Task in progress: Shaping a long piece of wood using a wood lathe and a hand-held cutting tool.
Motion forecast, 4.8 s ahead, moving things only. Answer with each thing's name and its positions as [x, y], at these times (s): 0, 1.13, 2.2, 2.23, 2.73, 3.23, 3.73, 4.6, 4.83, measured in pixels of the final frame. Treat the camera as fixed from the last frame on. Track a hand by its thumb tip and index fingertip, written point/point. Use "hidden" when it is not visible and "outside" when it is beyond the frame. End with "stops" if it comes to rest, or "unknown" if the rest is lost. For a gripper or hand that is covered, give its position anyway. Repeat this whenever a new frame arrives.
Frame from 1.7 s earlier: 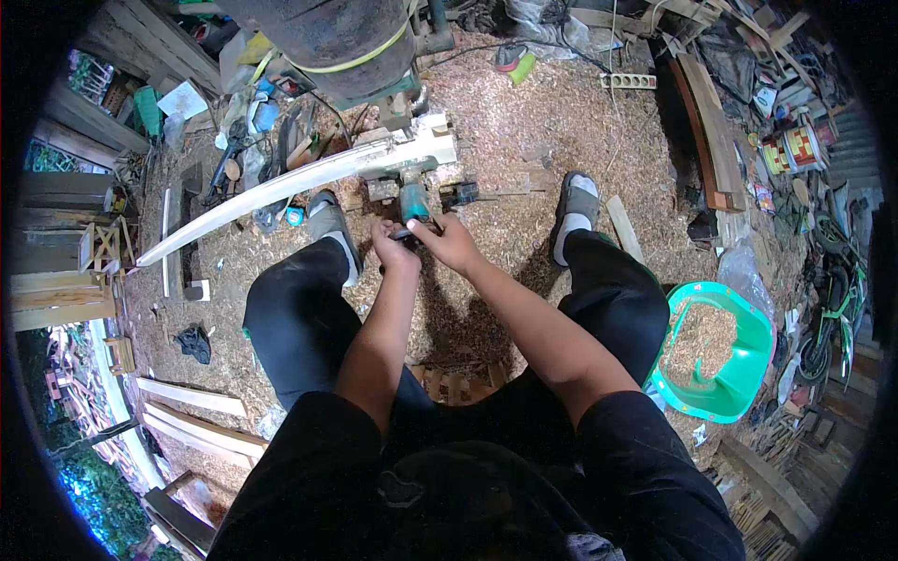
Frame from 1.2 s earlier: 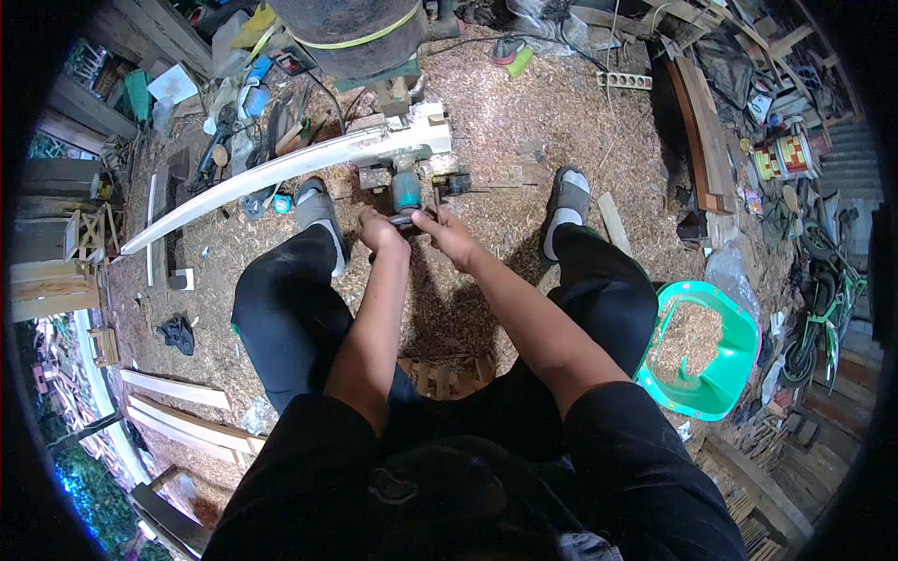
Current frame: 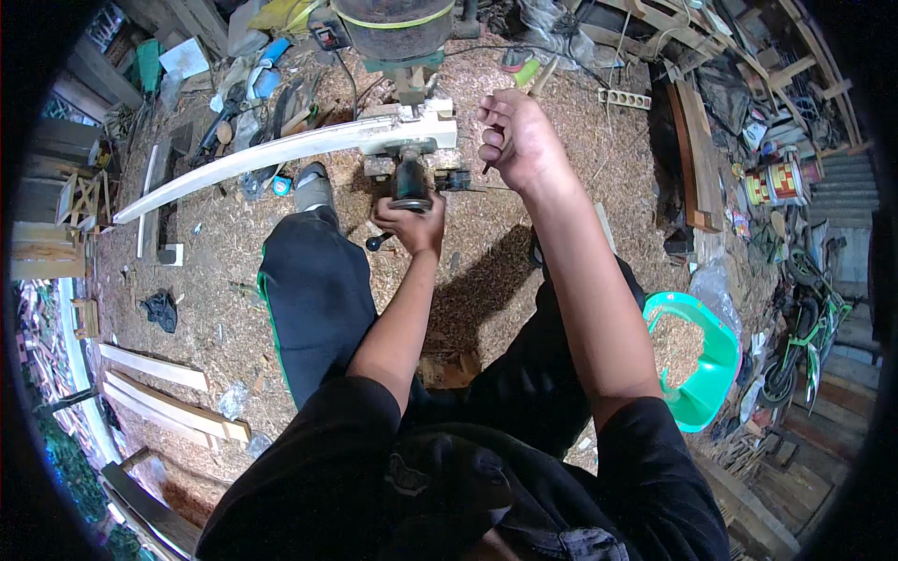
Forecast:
thin chisel-like hand tool: [501, 144] [488, 104] [460, 106] [456, 101] [473, 97] [475, 94] [442, 104] [409, 159] [395, 160]
left hand: [427, 194]/[384, 198] [460, 215]/[436, 190] [319, 145]/[318, 140] [319, 143]/[319, 138] [312, 140]/[313, 138] [329, 143]/[328, 134] [336, 143]/[336, 130] [339, 149]/[340, 133] [343, 142]/[342, 127]
right hand: [495, 93]/[490, 105] [482, 58]/[469, 70] [467, 68]/[466, 73] [466, 64]/[465, 69] [485, 56]/[484, 60] [484, 50]/[484, 56] [445, 81]/[450, 86] [445, 177]/[438, 171] [434, 176]/[423, 169]

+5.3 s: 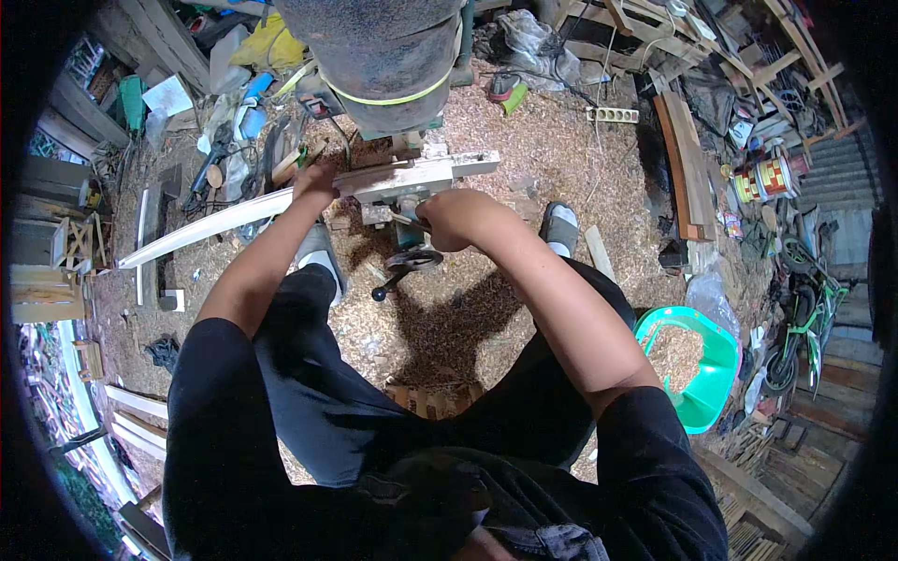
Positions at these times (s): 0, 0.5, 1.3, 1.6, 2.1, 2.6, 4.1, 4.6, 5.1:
thin chisel-like hand tool: [408, 220] [430, 187] [475, 138] [472, 146] [473, 144] [452, 154] [450, 156] [480, 137] [502, 137]
left hand: [332, 192]/[329, 172] [341, 206]/[329, 181] [456, 296]/[451, 275] [459, 300]/[450, 282] [457, 302]/[447, 283] [464, 309]/[450, 291] [466, 306]/[463, 298] [467, 316]/[461, 302] [472, 316]/[467, 302]
right hand: [446, 234]/[436, 226] [461, 210]/[454, 202] [486, 131]/[489, 136] [475, 138]/[485, 138] [470, 134]/[479, 134] [454, 145]/[461, 142] [464, 145]/[473, 141] [490, 119]/[497, 121] [507, 122]/[515, 127]

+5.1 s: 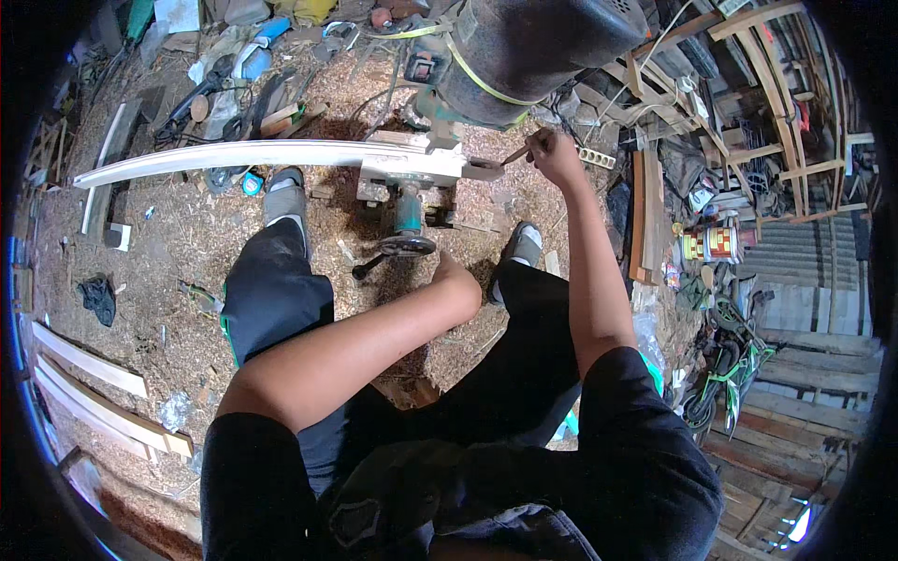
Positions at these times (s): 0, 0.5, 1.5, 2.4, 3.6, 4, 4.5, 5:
thin chisel-like hand tool: [518, 154] [513, 154] [497, 162] [486, 162] [486, 163] [479, 160] [504, 153] [506, 143]
left hand: [452, 310]/[447, 297] [458, 312]/[451, 298] [450, 313]/[443, 299] [442, 315]/[435, 302] stops
right hand: [528, 143]/[531, 149] [520, 143]/[526, 146] [509, 150]/[510, 153] [502, 150]/[504, 152] [504, 144]/[503, 150] [501, 146]/[499, 150] [519, 139]/[515, 147] [527, 126]/[519, 138]

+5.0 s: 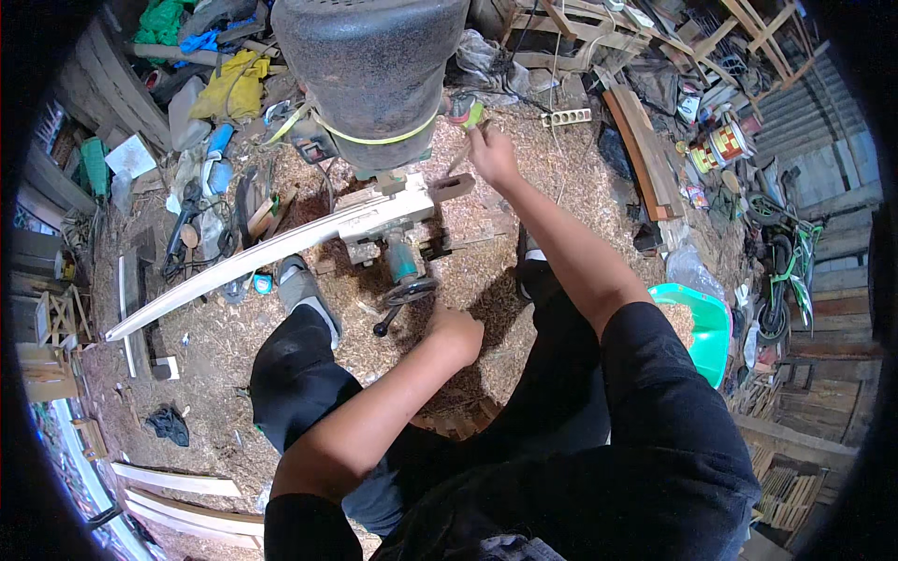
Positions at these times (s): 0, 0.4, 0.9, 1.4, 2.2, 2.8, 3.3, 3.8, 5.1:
thin chisel-like hand tool: [462, 154] [455, 179] [454, 179] [457, 163] [459, 161] [454, 161] [437, 183] [431, 195] [444, 206]
left hand: [466, 344]/[469, 332] [463, 344]/[465, 337] [467, 342]/[468, 334] [466, 344]/[468, 334] [465, 344]/[467, 335] [471, 347]/[468, 335] [464, 332]/[453, 312] [465, 315]/[453, 297] [346, 311]/[344, 271]
right hand: [472, 128]/[473, 142] [452, 155]/[457, 155] [463, 156]/[469, 165] [468, 145]/[470, 154] [467, 134]/[469, 144] [464, 133]/[462, 145] [444, 196]/[445, 182] [438, 194]/[439, 188] [443, 214]/[445, 202]

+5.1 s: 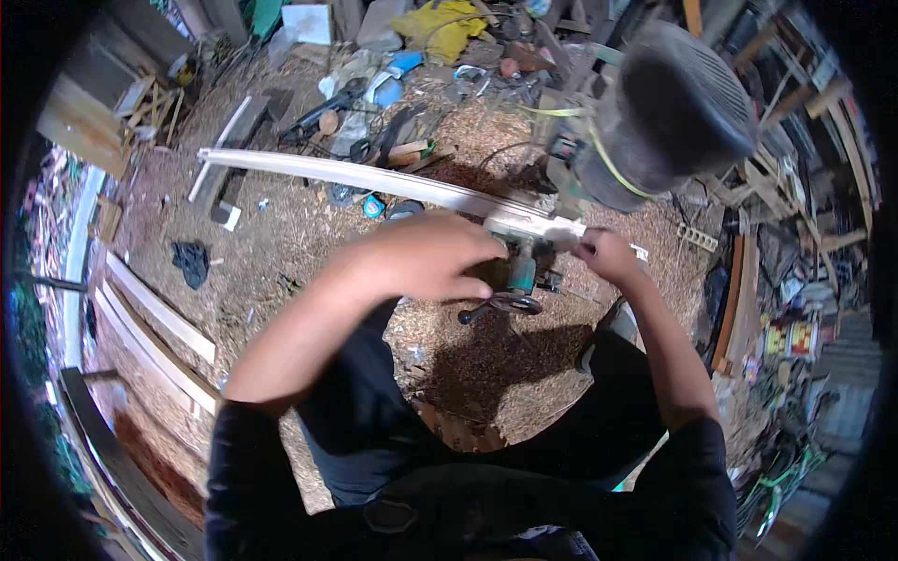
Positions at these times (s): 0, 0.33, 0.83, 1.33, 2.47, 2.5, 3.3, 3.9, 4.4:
long curved pale wooden piece: [418, 188] [407, 189] [412, 195] [444, 197] [493, 208] [489, 207] [483, 205] [484, 204] [497, 207]
left hand: [482, 287]/[496, 251] [354, 191]/[355, 152] [374, 190]/[373, 180] [398, 194]/[401, 184] [513, 272]/[509, 254] [507, 261]/[503, 244] [435, 193]/[430, 195] [443, 194]/[444, 191] [452, 195]/[451, 196]
right hand: [577, 254]/[585, 245] [440, 235]/[435, 216] [429, 199]/[427, 187] [520, 284]/[505, 265] [596, 243]/[594, 228] [596, 242]/[593, 228] [584, 244]/[588, 228] [605, 240]/[601, 226] [631, 242]/[631, 234]

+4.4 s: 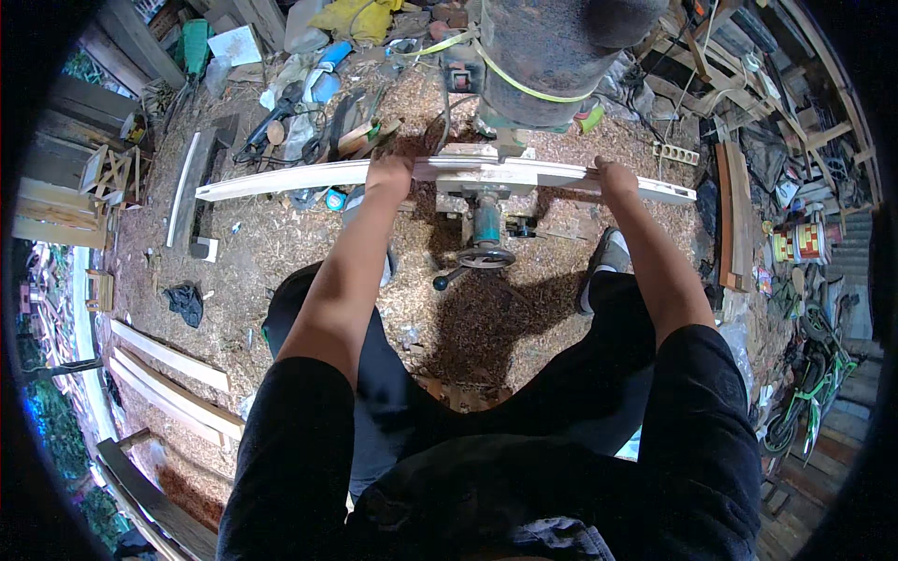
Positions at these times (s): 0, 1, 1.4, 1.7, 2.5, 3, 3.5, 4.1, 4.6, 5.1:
long curved pale wooden piece: [449, 168] [488, 170] [509, 170] [512, 167] [546, 171] [538, 176] [542, 175] [540, 176] [559, 177] [572, 181]
left hand: [403, 168]/[403, 170] [413, 171]/[411, 173] [406, 176]/[406, 151] [413, 171]/[407, 155] [425, 181]/[400, 150] [422, 184]/[405, 153] [447, 193]/[435, 167] [451, 201]/[446, 168] [475, 197]/[473, 162] [470, 199]/[469, 167]
right hand: [600, 173]/[599, 165] [599, 177]/[601, 176] [588, 184]/[586, 172] [612, 184]/[612, 176] [578, 185]/[572, 172] [579, 181]/[574, 173] [610, 178]/[611, 176] [605, 186]/[603, 175] [552, 178]/[549, 167] [554, 184]/[550, 163]

